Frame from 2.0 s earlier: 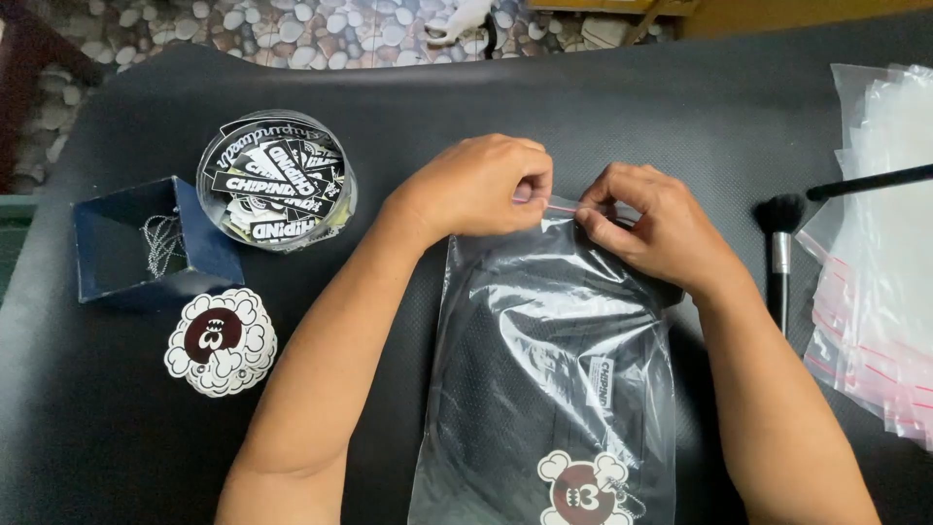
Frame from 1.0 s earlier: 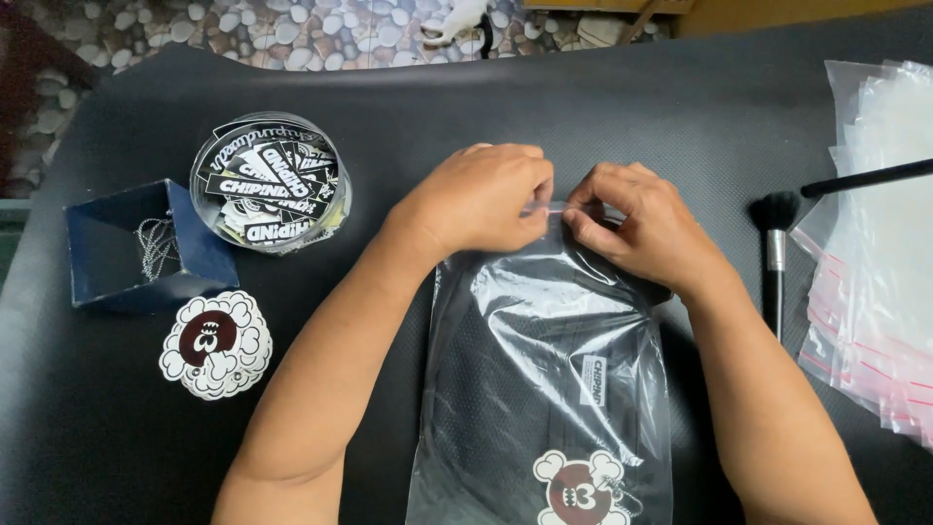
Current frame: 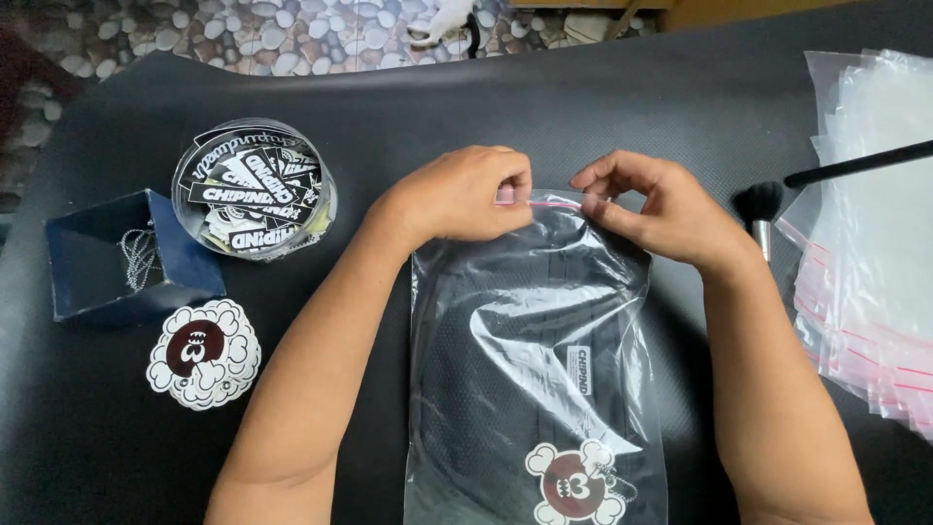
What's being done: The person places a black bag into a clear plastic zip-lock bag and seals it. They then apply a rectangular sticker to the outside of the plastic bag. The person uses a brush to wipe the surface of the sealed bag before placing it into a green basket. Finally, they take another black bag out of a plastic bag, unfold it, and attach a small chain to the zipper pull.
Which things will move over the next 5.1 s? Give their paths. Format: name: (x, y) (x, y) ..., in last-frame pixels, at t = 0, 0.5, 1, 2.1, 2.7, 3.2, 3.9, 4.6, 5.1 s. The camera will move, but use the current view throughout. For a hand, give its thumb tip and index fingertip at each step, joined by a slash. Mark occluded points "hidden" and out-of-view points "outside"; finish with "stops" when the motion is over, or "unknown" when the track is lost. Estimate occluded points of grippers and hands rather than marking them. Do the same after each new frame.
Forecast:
left hand: (529, 207)/(506, 207) (541, 200)/(532, 208) (548, 208)/(532, 207) (577, 193)/(568, 201) (579, 203)/(573, 211) (573, 229)/(569, 234) (571, 239)/(565, 236) (562, 217)/(547, 214) (557, 218)/(556, 212)
right hand: (589, 208)/(579, 186) (584, 209)/(578, 185) (592, 205)/(585, 185) (653, 200)/(650, 143) (655, 202)/(647, 167) (661, 231)/(657, 192) (615, 229)/(604, 206) (597, 212)/(589, 203) (595, 213)/(592, 210)

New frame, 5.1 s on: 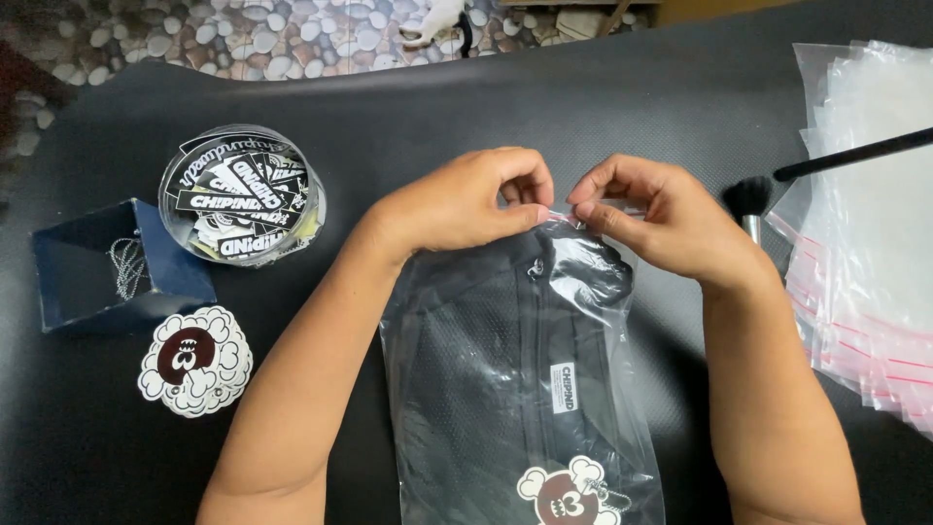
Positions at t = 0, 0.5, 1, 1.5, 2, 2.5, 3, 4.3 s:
left hand: (544, 218)/(542, 211) (534, 213)/(511, 212) (539, 223)/(536, 223) (515, 218)/(503, 216) (523, 217)/(508, 221) (539, 227)/(535, 233) (542, 235)/(527, 245) (546, 231)/(535, 243)

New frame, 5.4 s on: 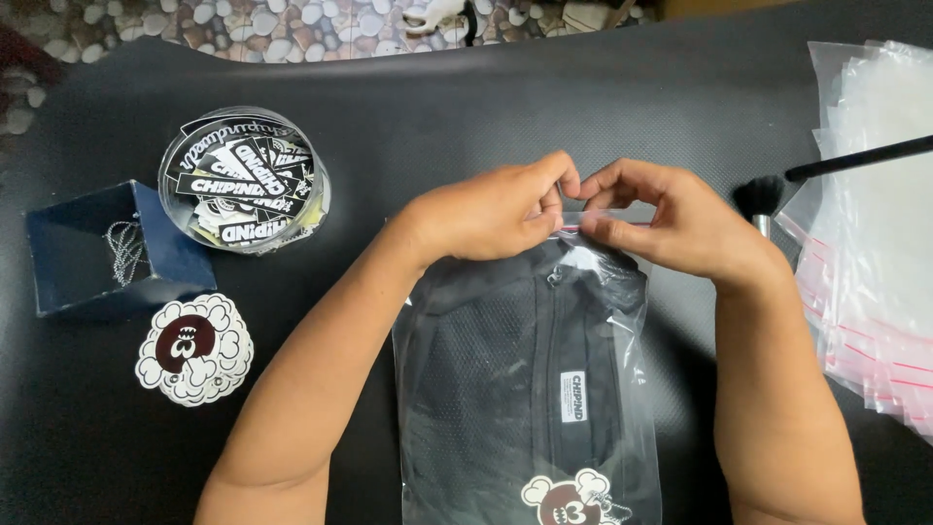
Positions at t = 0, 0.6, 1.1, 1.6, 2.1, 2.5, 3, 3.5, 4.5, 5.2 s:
clear zip-lock bag containing a black pouch: (526, 379) (523, 379) (526, 380) (526, 380) (527, 378) (528, 376) (530, 367) (537, 349) (535, 334) (524, 345)
left hand: (553, 222)/(565, 200) (551, 223)/(550, 204) (549, 226)/(559, 203) (538, 221)/(553, 204) (529, 222)/(528, 227) (512, 227)/(511, 230) (506, 202)/(523, 207) (492, 191)/(490, 195) (456, 173)/(459, 174) outside
right hand: (587, 228)/(576, 199) (580, 227)/(581, 187) (582, 224)/(573, 186) (572, 227)/(565, 187) (575, 224)/(570, 177) (578, 223)/(572, 177) (584, 213)/(578, 168) (583, 196)/(586, 156) (609, 170)/(609, 145) (725, 198)/(749, 184)

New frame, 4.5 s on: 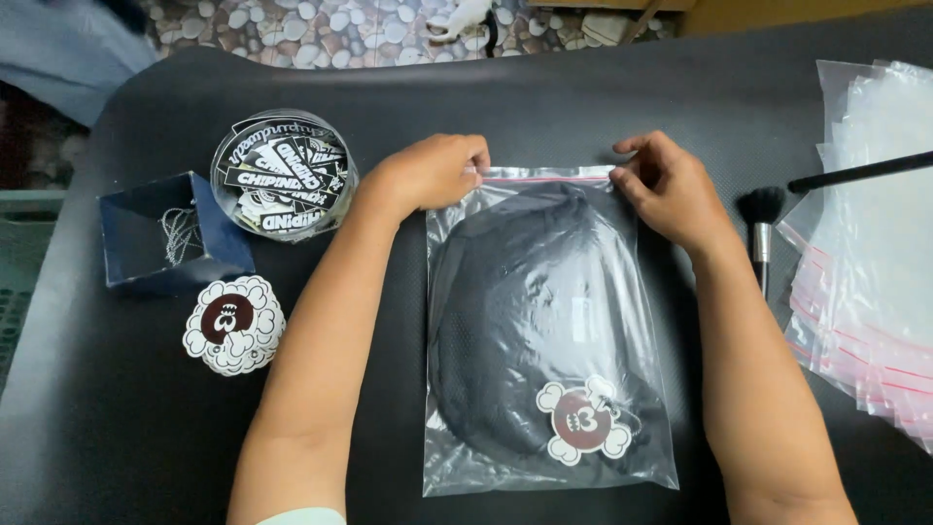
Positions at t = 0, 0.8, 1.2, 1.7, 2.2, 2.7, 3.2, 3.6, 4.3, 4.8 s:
rectangular black CHIPIND sticker: (277, 179) (277, 179) (277, 179) (277, 179) (277, 190) (271, 194) (245, 163) (558, 112) (616, 145) (621, 145)
left hand: (475, 175)/(478, 176) outside outside (488, 453)/(478, 450) (463, 408)/(454, 390) (462, 406)/(449, 391) (462, 384)/(455, 372) (478, 218)/(476, 206) (513, 189)/(509, 179) (515, 184)/(502, 186)
right hand: (619, 175)/(620, 153) (729, 205)/(753, 193) (696, 241)/(719, 216) (399, 203)/(400, 197) (304, 203)/(310, 178) (302, 210)/(298, 185) (265, 169)/(275, 166) (549, 127)/(571, 136) (611, 152)/(616, 157) (614, 154)/(620, 158)

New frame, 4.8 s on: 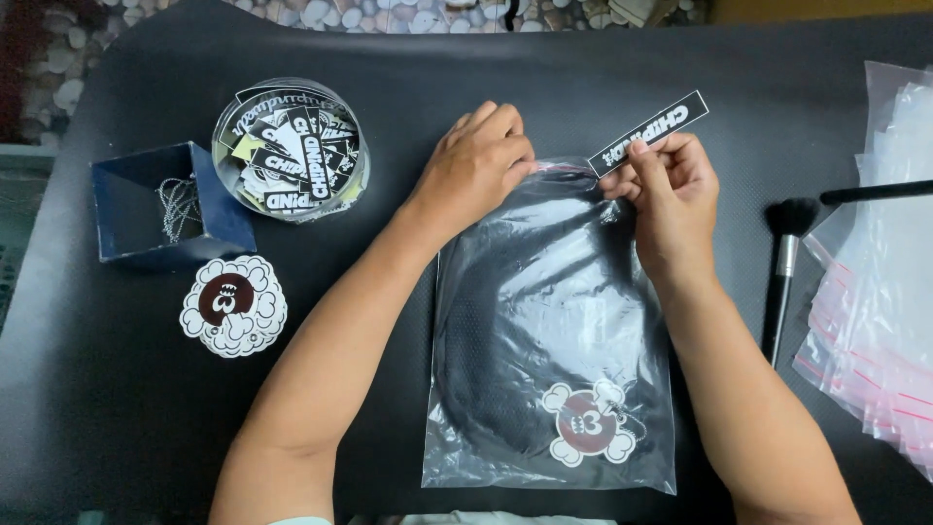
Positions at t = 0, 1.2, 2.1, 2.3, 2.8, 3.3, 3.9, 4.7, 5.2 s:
rectangular black CHIPIND sticker: (647, 134) (635, 140) (632, 140) (632, 140) (630, 141) (628, 140) (601, 96) (571, 122) (565, 128)
left hand: (530, 167)/(517, 169) (532, 161)/(534, 179) (536, 171)/(532, 173) (536, 166)/(536, 168) (529, 165)/(537, 171) (531, 167)/(541, 166) (528, 159)/(539, 153) (539, 152)/(542, 132) (547, 151)/(541, 150)
right hand: (638, 143)/(644, 147) (628, 148)/(633, 154) (624, 149)/(630, 154) (623, 149)/(630, 155) (622, 151)/(628, 154) (620, 150)/(629, 155) (592, 105)/(605, 112) (565, 143)/(574, 134) (564, 115)/(574, 81)

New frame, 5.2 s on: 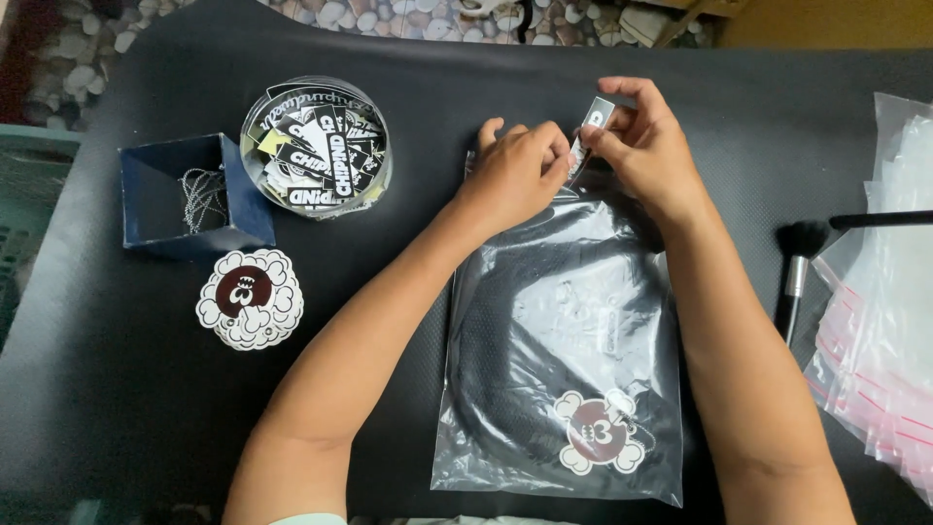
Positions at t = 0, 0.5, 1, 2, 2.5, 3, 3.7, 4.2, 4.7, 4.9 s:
rectangular black CHIPIND sticker: (588, 140) (581, 162) (569, 196) (567, 248) stops
left hand: (568, 161)/(562, 160) (564, 163)/(568, 148) (559, 165)/(569, 152) (558, 174)/(566, 163) (548, 171)/(554, 159) (530, 155)/(522, 164) (537, 161)/(533, 157) (544, 161)/(535, 159) (554, 165)/(545, 160) (553, 164)/(545, 159)
right hand: (586, 127)/(598, 94) (588, 129)/(589, 114) (577, 151)/(572, 147) (572, 121)/(573, 198) (606, 158)/(609, 154) (609, 171)/(613, 175) (609, 174)/(605, 174) stops

